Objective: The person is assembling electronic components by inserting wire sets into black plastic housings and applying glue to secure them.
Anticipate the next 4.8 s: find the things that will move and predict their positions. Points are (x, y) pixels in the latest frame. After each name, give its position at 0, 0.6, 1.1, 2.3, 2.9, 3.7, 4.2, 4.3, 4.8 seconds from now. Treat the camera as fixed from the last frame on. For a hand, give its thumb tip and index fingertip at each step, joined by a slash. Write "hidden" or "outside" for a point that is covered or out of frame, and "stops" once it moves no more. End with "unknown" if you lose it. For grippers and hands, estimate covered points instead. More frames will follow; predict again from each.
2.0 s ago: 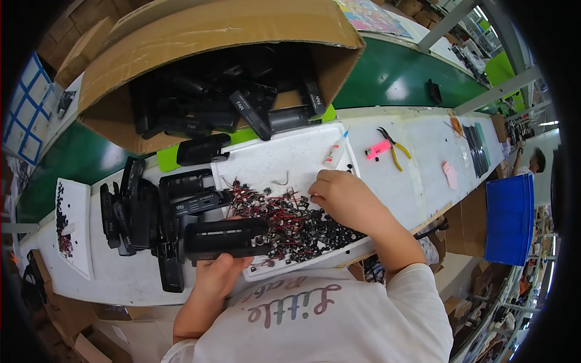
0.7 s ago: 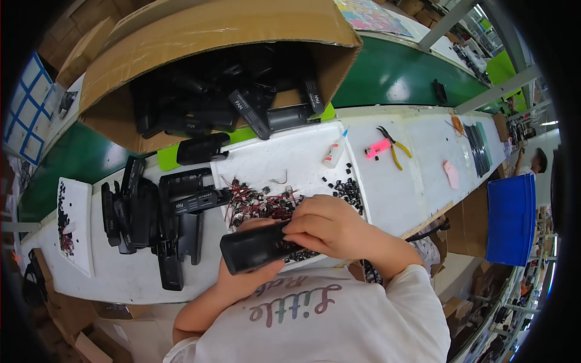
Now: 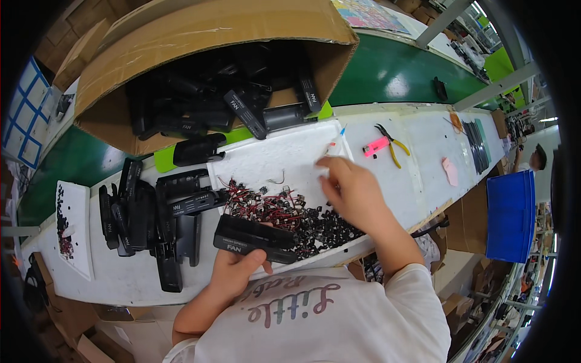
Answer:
black plastic fan housing: (255, 240) (243, 239) (249, 238) (224, 239) (235, 245) (239, 243) (243, 237) (243, 235) (246, 240)
white glue bottle with blue tip: (333, 148) (340, 244) (330, 256) (335, 152) stops
small red and black wire set: (277, 180) (277, 180) (277, 180) (276, 181) (263, 203) (261, 203) (275, 200) (278, 199) (291, 196)
left hand: (264, 255)/(264, 226) (255, 253)/(260, 220) (258, 260)/(258, 224) (205, 238)/(231, 205) (227, 231)/(243, 202) (237, 231)/(250, 201) (247, 231)/(252, 200) (246, 229)/(250, 198) (256, 216)/(269, 191)
right hand: (325, 179)/(323, 167) (311, 255)/(317, 233) (302, 267)/(304, 246) (286, 186)/(281, 179) (279, 218)/(268, 210) (274, 210)/(270, 200) (272, 211)/(268, 207) (274, 208)/(269, 203) (288, 256)/(289, 243)

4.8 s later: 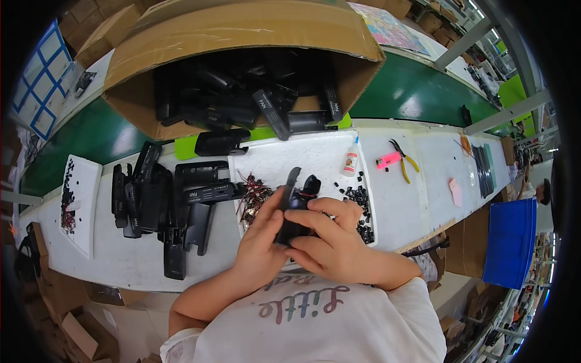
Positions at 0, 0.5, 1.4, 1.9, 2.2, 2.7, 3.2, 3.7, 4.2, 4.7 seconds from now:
black plastic fan housing: (295, 205) (383, 117) (392, 102) stops
black plastic fan housing: (221, 142) (218, 144) (260, 219) (277, 231) (278, 232) (275, 231) (266, 230) (270, 236) (265, 231) (274, 260)
left hand: (270, 211)/(284, 189) (205, 162)/(208, 143) (253, 234)/(240, 176) (260, 228)/(266, 195) (265, 232)/(267, 197) (253, 221)/(274, 201) (234, 208)/(277, 199) (237, 224)/(281, 208) (268, 253)/(249, 195) (295, 276)/(267, 228)
right hand: (297, 252)/(300, 239) (381, 132)/(384, 128) (332, 219)/(334, 213) (312, 221)/(312, 217) (310, 221)/(309, 214) (314, 235)/(304, 221) (310, 235)/(302, 224) (307, 227)/(305, 217) (302, 239)/(305, 230) (297, 246)/(301, 238)

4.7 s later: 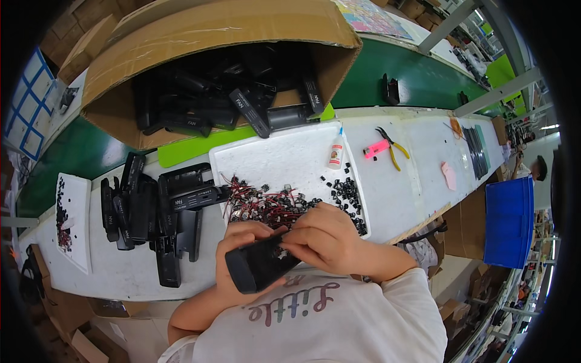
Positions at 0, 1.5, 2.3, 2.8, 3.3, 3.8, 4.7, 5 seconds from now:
black plastic fan housing: (261, 263) (253, 225) (242, 225) (243, 242) (270, 244) (276, 242) (280, 239) (281, 239)
white glue bottle with blue tip: (336, 151) (341, 252) (351, 187) (338, 147) stops
left hand: (287, 277)/(252, 232) (248, 240)/(252, 200) (241, 248)/(231, 199) (223, 292)/(226, 234) (261, 263)/(260, 203) (278, 265)/(265, 202) (289, 266)/(275, 220) (291, 265)/(276, 219)
right hand: (287, 246)/(290, 238) (312, 265)/(317, 241) (329, 189)/(329, 171) (329, 175)/(326, 169) (296, 225)/(296, 220) (296, 221)/(297, 212) (286, 232)/(290, 223) (286, 235)/(288, 226)

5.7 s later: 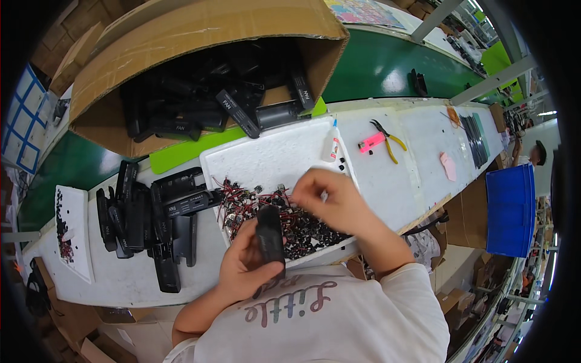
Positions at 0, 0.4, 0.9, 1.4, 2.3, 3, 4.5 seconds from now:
black plastic fan housing: (270, 243) (261, 246) (265, 247) (265, 247) (223, 234) (245, 238) (265, 242)
white glue bottle with blue tip: (330, 144) (336, 143) (324, 262) (317, 259) (331, 155) stops
small red and black wire set: hidden hidden hidden hidden hidden (287, 190) (263, 220)
left hand: (279, 267)/(269, 219) (257, 260)/(263, 219) (267, 268)/(264, 218) (268, 268)/(264, 219) (209, 244)/(223, 213) (239, 247)/(252, 222) (254, 251)/(273, 227)
right hand: (299, 198)/(300, 188) (341, 148)/(333, 135) (292, 266)/(298, 241) (286, 265)/(292, 241) (299, 199)/(301, 195) (295, 199)/(294, 194) (274, 225)/(270, 218)

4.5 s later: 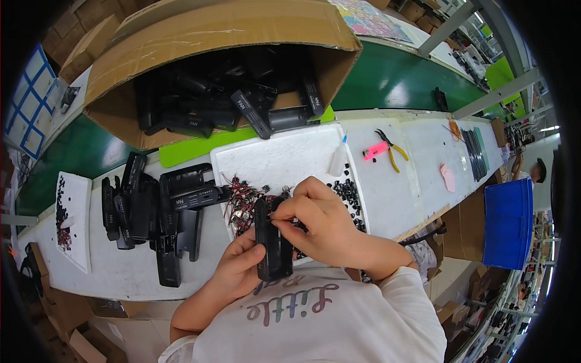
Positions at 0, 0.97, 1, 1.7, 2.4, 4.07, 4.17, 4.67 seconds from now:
black plastic fan housing: (273, 238) (281, 226) (282, 224) (343, 99) (379, 96) stops
black plastic fan housing: (200, 198) (200, 198) (200, 198) (191, 189) (244, 235) (284, 238) (288, 238) (321, 250)
small red and black wire set: (271, 216) (291, 206) (293, 204) hidden hidden hidden hidden hidden
left hand: (261, 247)/(279, 225) (273, 229)/(294, 210) (276, 231)/(294, 209) (182, 191)/(177, 181) (218, 215)/(255, 215) (290, 264)/(270, 221) (292, 266)/(273, 222) (304, 261)/(303, 225)
right hand: (282, 222)/(280, 215) (301, 268)/(300, 254) (304, 266)/(303, 255) (347, 120)/(349, 113) (319, 205)/(317, 201) (286, 234)/(289, 224) (289, 231)/(293, 222) (302, 205)/(308, 202)

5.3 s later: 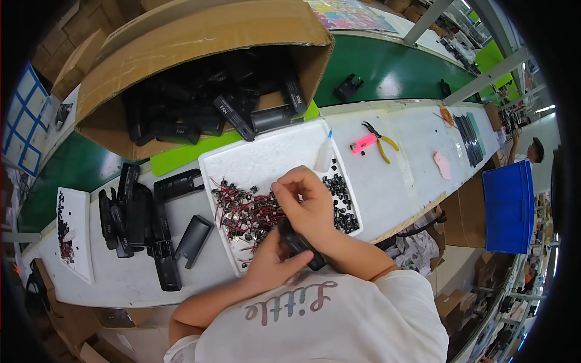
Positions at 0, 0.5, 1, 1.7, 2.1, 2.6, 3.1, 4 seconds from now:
black plastic fan housing: (301, 246) (245, 217) (236, 221) (240, 226) (242, 229) (241, 229) (263, 231) (258, 231)
left hand: (305, 253)/(296, 221) (250, 223)/(229, 185) (222, 221)/(238, 200) (220, 231)/(247, 201) (215, 229)/(251, 202) (211, 223)/(252, 201) (266, 246)/(253, 203) (259, 248)/(256, 204)
right hand: (276, 188)/(282, 186) (294, 202)/(295, 195) (290, 204)/(290, 198) (284, 205)/(284, 200) (284, 206)/(282, 201) (289, 209)/(283, 200) (287, 209)/(283, 199) (283, 221)/(285, 211)

